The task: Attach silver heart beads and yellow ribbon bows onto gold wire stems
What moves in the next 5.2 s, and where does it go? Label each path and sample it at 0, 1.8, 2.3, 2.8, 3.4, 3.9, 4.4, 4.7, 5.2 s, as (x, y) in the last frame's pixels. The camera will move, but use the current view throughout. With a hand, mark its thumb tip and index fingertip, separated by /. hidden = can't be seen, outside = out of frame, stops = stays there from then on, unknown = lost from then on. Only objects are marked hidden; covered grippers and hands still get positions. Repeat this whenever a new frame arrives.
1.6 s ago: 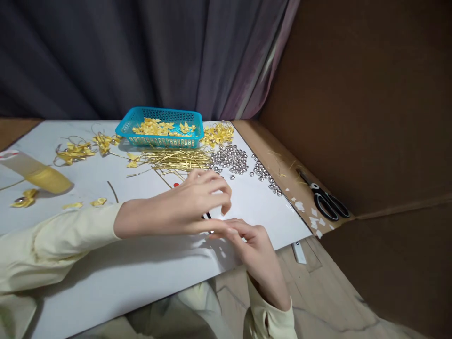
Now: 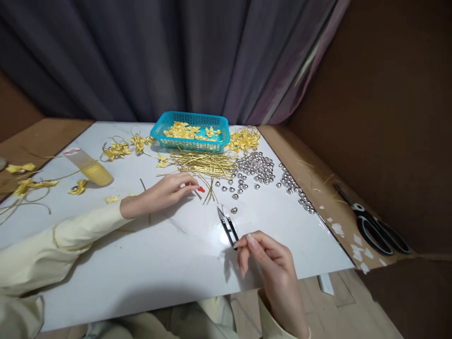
right hand: (247, 235)/(235, 248) (273, 238)/(262, 244) (267, 247)/(246, 257) (266, 248)/(241, 252) (266, 251)/(242, 254) unknown

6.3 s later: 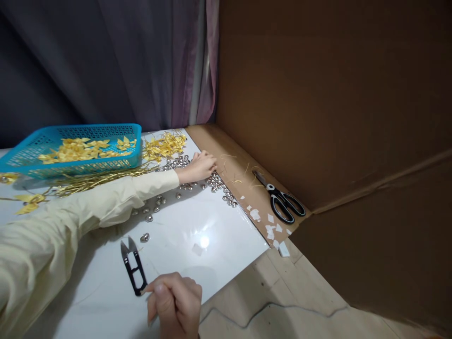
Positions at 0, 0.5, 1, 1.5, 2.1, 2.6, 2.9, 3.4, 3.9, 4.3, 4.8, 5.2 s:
red needle threader: (95, 224) (95, 224) (95, 224) (95, 224) (95, 224) (95, 224) (95, 224) (95, 224) (95, 224) (95, 224) (94, 223) (69, 212)
thin pale thread: (238, 181) (238, 181) (237, 180) (110, 228) outside outside outside outside outside outside outside outside
right hand: (160, 282)/(138, 298) (158, 283)/(136, 298) (160, 282)/(138, 299) (146, 274)/(134, 296) unknown

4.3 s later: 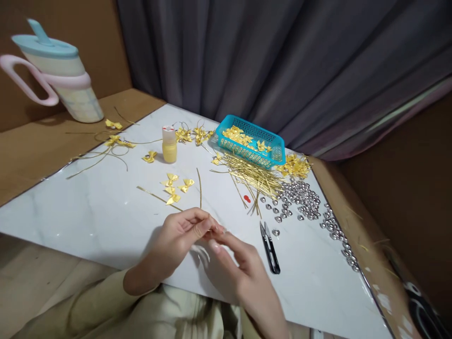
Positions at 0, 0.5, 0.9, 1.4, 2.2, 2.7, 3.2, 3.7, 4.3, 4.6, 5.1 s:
red needle threader: (247, 199) (247, 197) (253, 185) (260, 218) (241, 222) (240, 223) (235, 230) (233, 229) (236, 228) (239, 228) (239, 221)
thin pale thread: (215, 226) (216, 222) (216, 221) (228, 221) (225, 215) (226, 216) (225, 213) (224, 216) (226, 215) (228, 215) (229, 221)
left hand: (218, 219)/(217, 230) (216, 222)/(216, 239) (218, 224)/(214, 243) (225, 228)/(211, 245) (219, 225)/(205, 246) (219, 225)/(207, 247) (219, 224)/(218, 240) (214, 225)/(218, 240) (217, 230)/(220, 243) (219, 230)/(220, 244) (216, 224)/(222, 235)
right hand: (217, 240)/(206, 246) (254, 200)/(247, 198) (251, 191)/(247, 186) (250, 217)/(259, 220) (233, 224)/(229, 223) (231, 226)/(228, 226) (231, 232)/(223, 225) (223, 230)/(222, 229) (225, 229)/(226, 229) (226, 228)/(228, 227) (231, 223)/(234, 221)

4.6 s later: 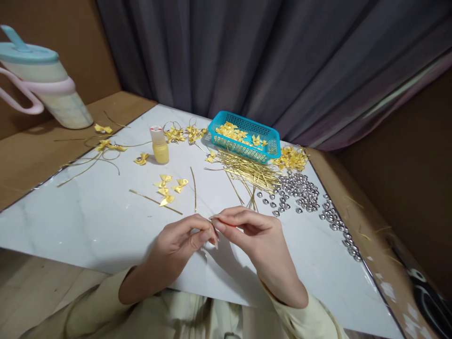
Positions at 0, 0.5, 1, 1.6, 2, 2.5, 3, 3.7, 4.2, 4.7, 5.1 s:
red needle threader: (230, 225) (229, 218) (231, 214) (234, 218) (233, 218) (232, 215) (230, 219) (233, 224) (236, 217) (242, 217) (239, 220)
left hand: (210, 229)/(212, 243) (207, 223)/(212, 233) (197, 211)/(198, 224) (209, 218)/(208, 234) (214, 219)/(211, 236) (212, 222)/(202, 234) (211, 227)/(197, 228) (211, 223)/(195, 230) (212, 217)/(208, 234) (207, 212)/(212, 223) (199, 204)/(201, 206)
right hand: (216, 226)/(217, 225) (221, 220)/(223, 219) (227, 218)/(227, 215) (234, 217)/(245, 221) (234, 217)/(242, 217) (228, 219)/(235, 219) (225, 224)/(233, 226) (225, 227)/(236, 231) (229, 220)/(233, 219) (235, 216)/(232, 217) (235, 219)/(234, 221)

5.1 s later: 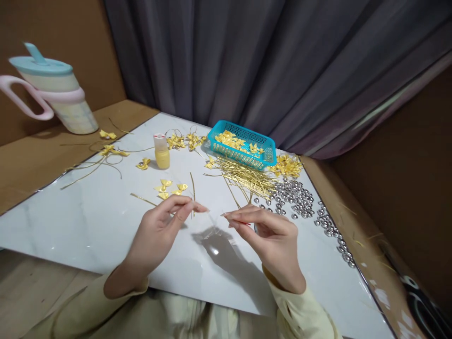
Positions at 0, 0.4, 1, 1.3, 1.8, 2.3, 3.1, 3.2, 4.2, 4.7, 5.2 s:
thin pale thread: (210, 216) (216, 216) (219, 220) (219, 221) (219, 220) (219, 219) (220, 218) (220, 218) (218, 218) (214, 213) (215, 217)
left hand: (198, 207)/(200, 208) (210, 218)/(213, 225) (211, 221)/(216, 227) (210, 220)/(216, 228) (210, 220)/(217, 225) (209, 218)/(219, 219) (214, 222)/(224, 218) (213, 220)/(222, 220) (209, 217)/(216, 221) (205, 207)/(209, 211) (213, 208)/(215, 212)
right hand: (232, 221)/(230, 223) (230, 224)/(231, 225) (228, 225)/(232, 225) (227, 224)/(232, 223) (227, 222)/(231, 222) (227, 222)/(229, 224) (227, 220)/(227, 222) (226, 221)/(227, 222) (224, 223)/(225, 219) (227, 219)/(223, 220) (225, 223)/(218, 225)

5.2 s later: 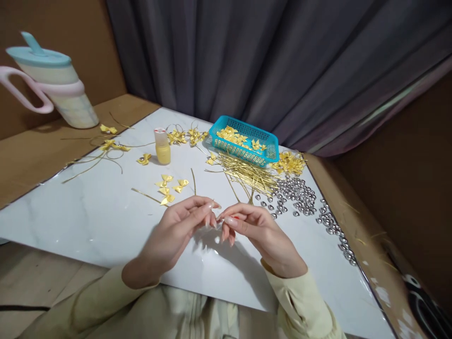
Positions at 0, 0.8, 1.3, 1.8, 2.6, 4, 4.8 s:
red needle threader: (232, 218) (235, 218) (233, 222) (235, 223) (240, 232) (234, 222) (233, 223)
left hand: (213, 203)/(215, 207) (217, 204)/(214, 208) (216, 204)/(215, 207) (209, 202)/(209, 206) (208, 213)/(212, 211) (205, 211)/(210, 211) (205, 209)/(208, 210)
right hand: (226, 218)/(219, 221) (221, 218)/(212, 219) (219, 222)/(207, 225) (223, 220)/(206, 208) (226, 237)/(208, 215) (222, 223)/(220, 204) (222, 224)/(232, 228)

